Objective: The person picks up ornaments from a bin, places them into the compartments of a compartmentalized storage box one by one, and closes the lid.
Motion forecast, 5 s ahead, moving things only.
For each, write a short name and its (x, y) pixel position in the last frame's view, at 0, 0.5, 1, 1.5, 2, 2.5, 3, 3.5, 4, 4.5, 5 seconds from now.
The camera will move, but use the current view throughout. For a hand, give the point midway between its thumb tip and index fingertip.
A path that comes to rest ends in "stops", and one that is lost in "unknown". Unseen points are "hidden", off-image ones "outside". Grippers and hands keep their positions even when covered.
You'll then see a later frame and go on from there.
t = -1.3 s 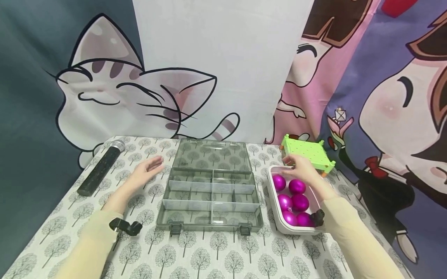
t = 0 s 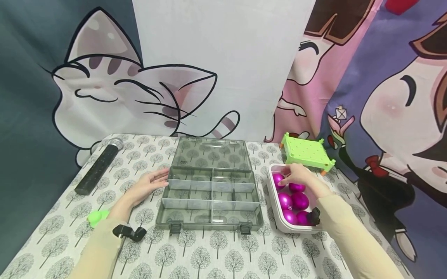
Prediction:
magenta ball ornament: (278, 181) (278, 181) (278, 182) (278, 182) (280, 179) (283, 170) (271, 149) (235, 139) (209, 151) (197, 163) (193, 171)
right hand: (280, 180) (279, 182) (276, 183) (276, 187) (277, 180) (283, 170) (270, 148) (233, 139) (207, 151) (194, 164) (190, 171)

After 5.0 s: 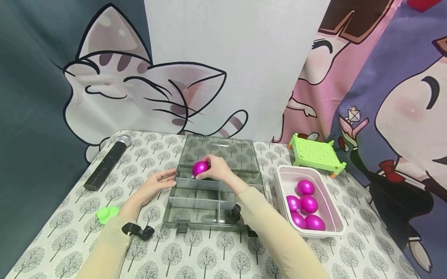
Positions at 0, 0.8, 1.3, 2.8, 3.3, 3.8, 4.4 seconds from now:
right hand: (198, 170) (198, 172) (198, 173) (279, 143) (298, 160) (301, 178) (301, 182)

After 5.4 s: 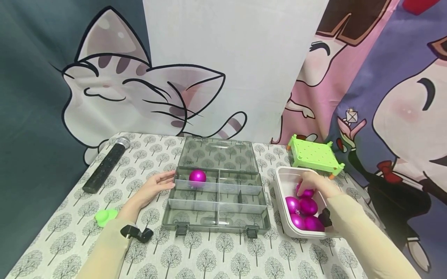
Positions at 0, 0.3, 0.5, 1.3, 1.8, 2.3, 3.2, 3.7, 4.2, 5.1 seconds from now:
magenta ball ornament: (306, 191) (305, 190) (305, 190) (305, 184) (306, 171) (296, 153) (253, 149) (244, 163) (241, 173) (242, 177)
right hand: (300, 194) (301, 195) (301, 194) (302, 188) (303, 172) (294, 151) (250, 148) (240, 163) (238, 173) (239, 178)

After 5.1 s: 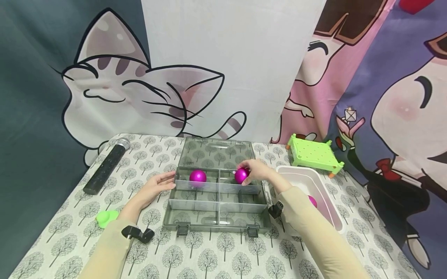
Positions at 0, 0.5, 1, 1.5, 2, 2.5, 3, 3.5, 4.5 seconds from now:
right hand: (239, 178) (239, 177) (251, 159) (276, 161) (287, 175) (288, 190) (288, 202) (288, 206) (290, 207)

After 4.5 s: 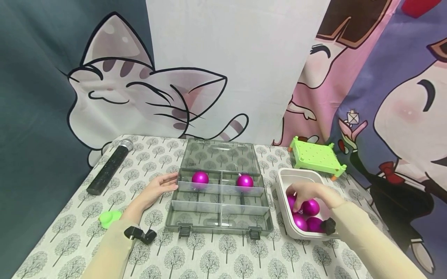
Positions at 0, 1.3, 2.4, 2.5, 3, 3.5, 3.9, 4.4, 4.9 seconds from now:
magenta ball ornament: (293, 202) (288, 171) (221, 154) (214, 154) (192, 163) (187, 179) (188, 186) (188, 189) (187, 191)
right hand: (292, 209) (286, 170) (218, 154) (212, 154) (188, 163) (183, 179) (184, 187) (183, 191) (182, 193)

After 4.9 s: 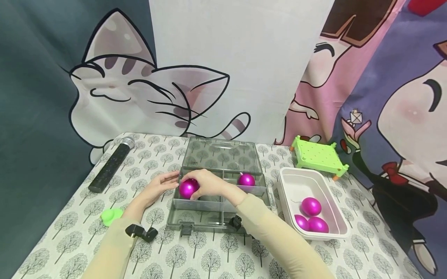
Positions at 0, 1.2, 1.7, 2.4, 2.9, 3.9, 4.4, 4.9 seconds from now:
magenta ball ornament: (311, 206) (311, 206) (311, 206) (311, 206) (311, 206) (312, 206) (310, 203) (304, 190)
right hand: (184, 191) (238, 164) (274, 167) (298, 186) (308, 198) (311, 209) (308, 205) (302, 192)

